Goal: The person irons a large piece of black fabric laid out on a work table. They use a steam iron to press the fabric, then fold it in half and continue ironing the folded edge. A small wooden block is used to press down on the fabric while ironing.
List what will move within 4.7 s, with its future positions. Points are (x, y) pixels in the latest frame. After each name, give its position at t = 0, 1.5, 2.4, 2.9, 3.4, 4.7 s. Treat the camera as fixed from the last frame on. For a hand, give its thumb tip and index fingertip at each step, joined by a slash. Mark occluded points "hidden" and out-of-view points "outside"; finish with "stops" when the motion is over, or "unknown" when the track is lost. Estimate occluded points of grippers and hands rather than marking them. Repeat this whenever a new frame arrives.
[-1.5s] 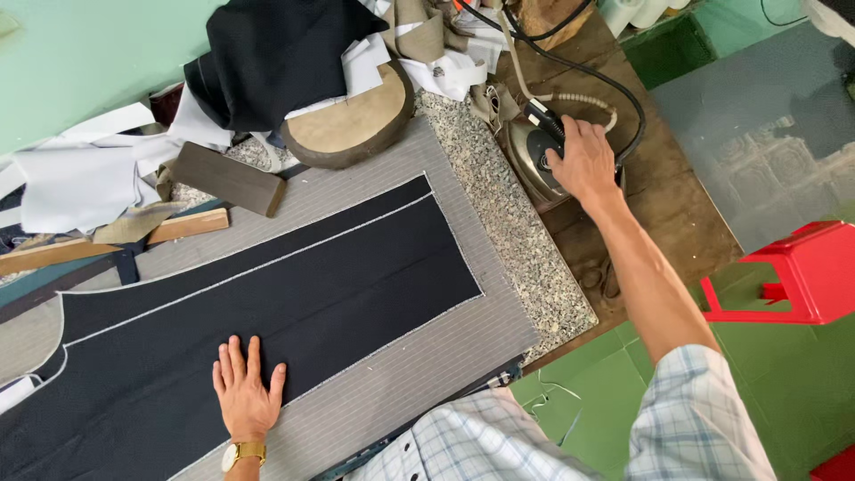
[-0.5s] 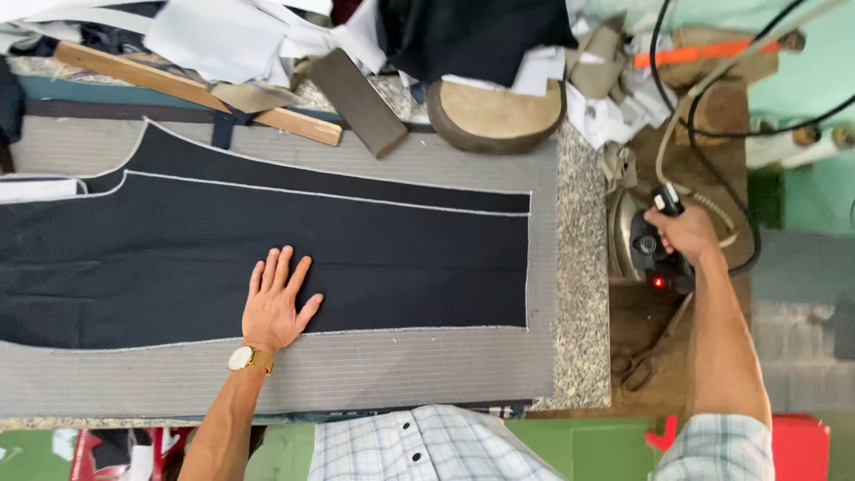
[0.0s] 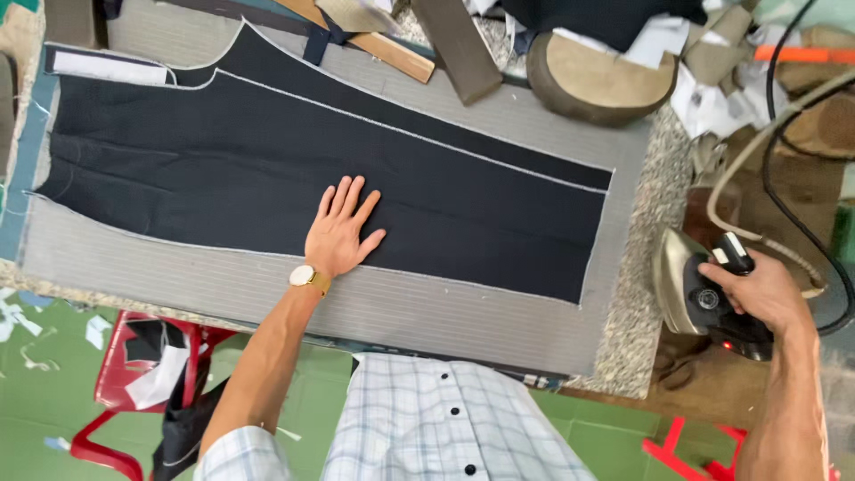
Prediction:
steam iron: (708, 294) (406, 266) (548, 295) (381, 255) (366, 255) (576, 283)
left hand: (384, 230)/(378, 192) (206, 205)/(186, 173) (344, 219)/(327, 181) (237, 193)/(222, 167) (264, 200)/(247, 176) (327, 206)/(307, 175)
right hand: (702, 266)/(735, 289) (345, 278)/(372, 265) (504, 302)/(534, 290) (321, 284)/(348, 265) (304, 286)/(332, 266) (530, 295)/(559, 289)

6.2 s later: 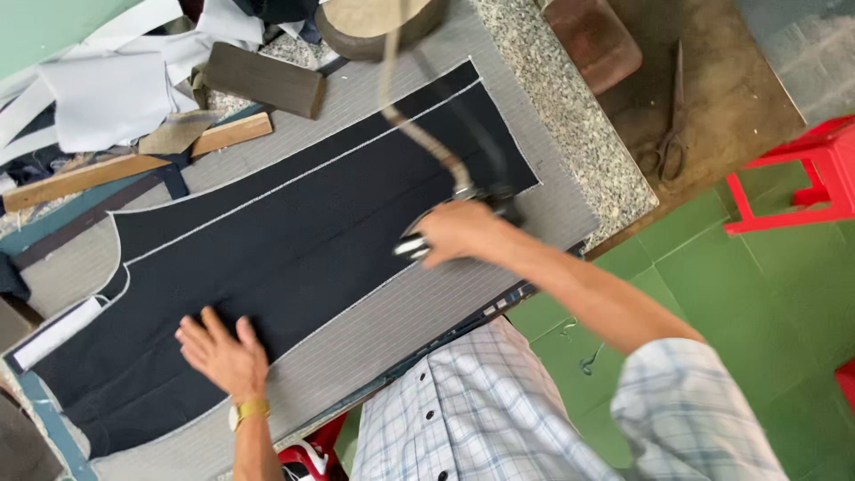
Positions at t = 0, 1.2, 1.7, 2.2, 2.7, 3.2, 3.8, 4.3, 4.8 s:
steam iron: (457, 224) (351, 287) (254, 343) (376, 278) (523, 194) (521, 185) (518, 185) (521, 187) (527, 192)
small curved white fabric strip: hidden hidden hidden hidden hidden hidden hidden (301, 49) (256, 98)
left hand: (241, 319)/(205, 311) (250, 323)/(220, 307) (166, 377)/(141, 367) (260, 312)/(231, 299) (256, 298)/(232, 287) (305, 157)/(286, 140) (326, 83)/(304, 67) (289, 64)/(288, 64) (276, 203)/(244, 183)
right hand: (427, 265)/(430, 249) (322, 333)/(330, 304) (230, 398)/(234, 372) (349, 325)/(355, 300) (489, 218)/(491, 196) (490, 212)/(505, 199) stops

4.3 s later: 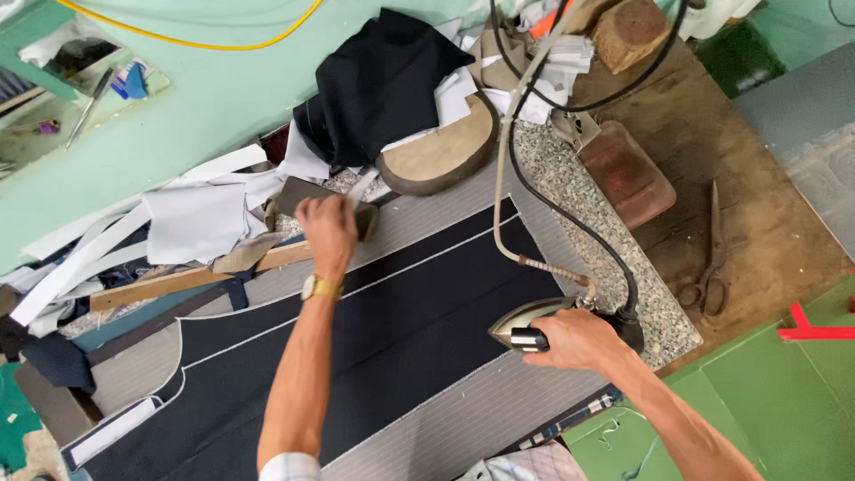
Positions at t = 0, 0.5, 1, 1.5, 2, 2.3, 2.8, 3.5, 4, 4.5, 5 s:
steam iron: (561, 333) (567, 341) (456, 404) (397, 441) (549, 370) (568, 360) (541, 367) (404, 425) (342, 458) (477, 381) (519, 359)
small curved white fabric strip: (361, 186) (318, 227) stops
left hand: (350, 202)/(350, 201) (327, 330)/(301, 312) (281, 446)/(244, 437) (280, 452)/(241, 445) (342, 415)/(311, 400) (344, 415)/(313, 400) (340, 411)/(309, 397) (277, 443)/(246, 431) (265, 447)/(239, 433) (267, 450)/(238, 435) (264, 453)/(232, 441)
right hand: (526, 358)/(544, 342) (527, 366)/(545, 349) (422, 459)/(440, 431) outside/(379, 468) (517, 412)/(526, 393) (536, 397)/(547, 375) (514, 408)/(518, 369) (373, 477)/(386, 440) outside (449, 425)/(458, 398) (508, 380)/(517, 355)

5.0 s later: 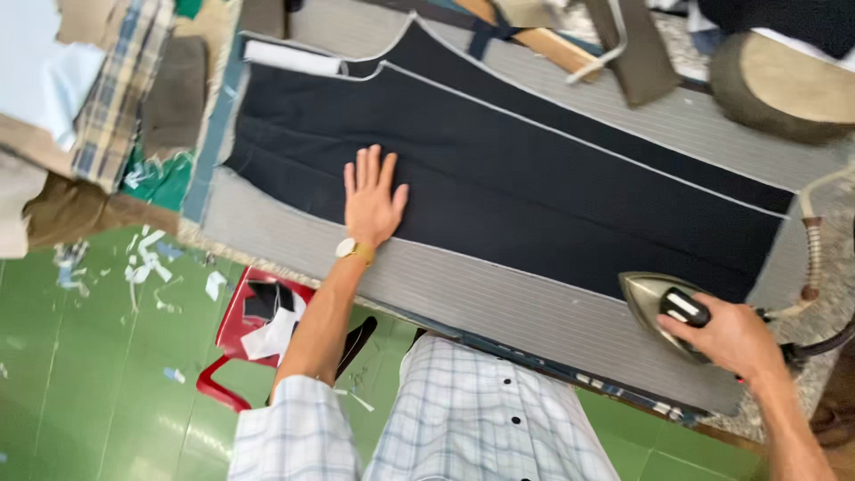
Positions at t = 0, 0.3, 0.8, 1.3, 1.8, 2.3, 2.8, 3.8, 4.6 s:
steam iron: (688, 318) (538, 270) (367, 225) (345, 218) (532, 269) (707, 323) (607, 290) (748, 296) (440, 91)
left hand: (405, 187)/(393, 154) (395, 184)/(386, 153) (276, 210)/(281, 190) (275, 217)/(278, 201) (447, 211)/(434, 171) (452, 213)/(440, 175) (452, 212)/(441, 173) (456, 213)/(444, 175) (449, 208)/(437, 172)
right hand: (662, 323)/(680, 313) (492, 279)/(517, 267) (321, 241)/(344, 228) (304, 236)/(317, 229) (488, 280)/(507, 273) (657, 320)/(680, 323) (541, 302)/(572, 291) (714, 277)/(746, 285) (381, 106)/(404, 99)

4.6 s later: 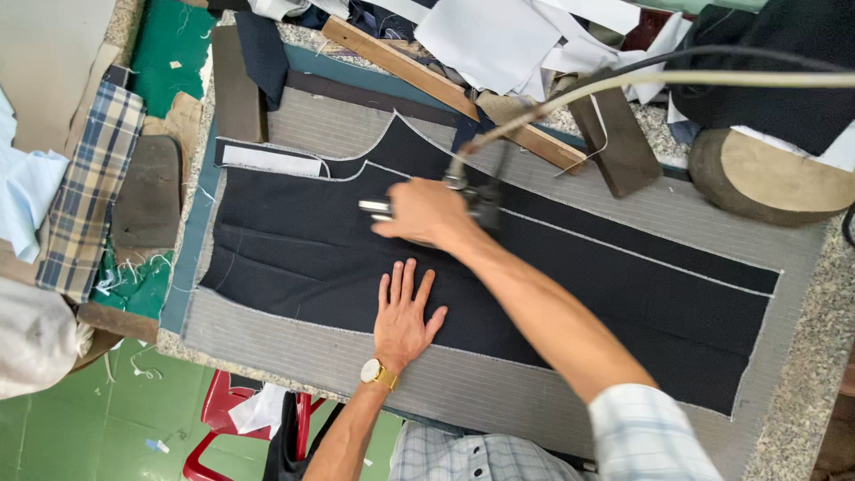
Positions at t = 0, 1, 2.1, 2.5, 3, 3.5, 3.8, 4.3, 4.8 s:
steam iron: (434, 211) (736, 287) (485, 212) (618, 267) (853, 341) (670, 401) (508, 365) (543, 372) (777, 463)
left hand: (447, 310)/(432, 272) (453, 313)/(437, 275) (457, 310)/(443, 272) (454, 314)/(438, 275) (464, 318)/(450, 282) (452, 311)/(439, 275) (383, 288)/(364, 258) (385, 296)/(369, 265) (387, 296)/(369, 267)
right hand: (375, 234)/(396, 217) (690, 271)/(725, 280) (436, 232)/(450, 217) (573, 284)/(581, 269) (815, 326)/(832, 317) (613, 404)/(637, 378) (456, 387)/(477, 366) (500, 397)/(513, 381) (736, 447)/(751, 453)

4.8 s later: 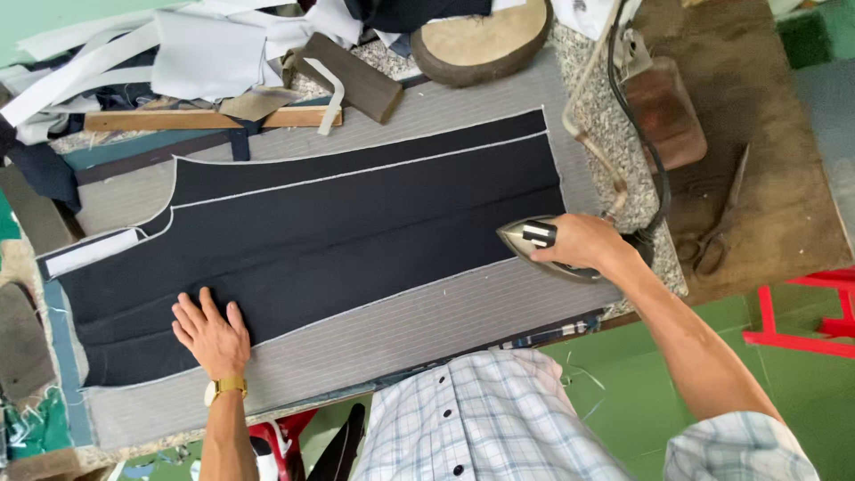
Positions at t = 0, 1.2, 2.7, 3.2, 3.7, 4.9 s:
steam iron: (568, 247) (377, 290) (253, 311) (306, 321) (574, 242) (677, 107)
left hand: (232, 304)/(202, 288) (291, 304)/(264, 295) (172, 350)/(158, 332) (185, 342)/(158, 337) (344, 267)/(320, 248) (341, 263)/(313, 244)
right hand: (531, 254)/(554, 252) (329, 337)/(353, 308) (191, 360)/(232, 334) (255, 373)/(280, 348) (526, 250)/(558, 255) (602, 123)/(611, 114)

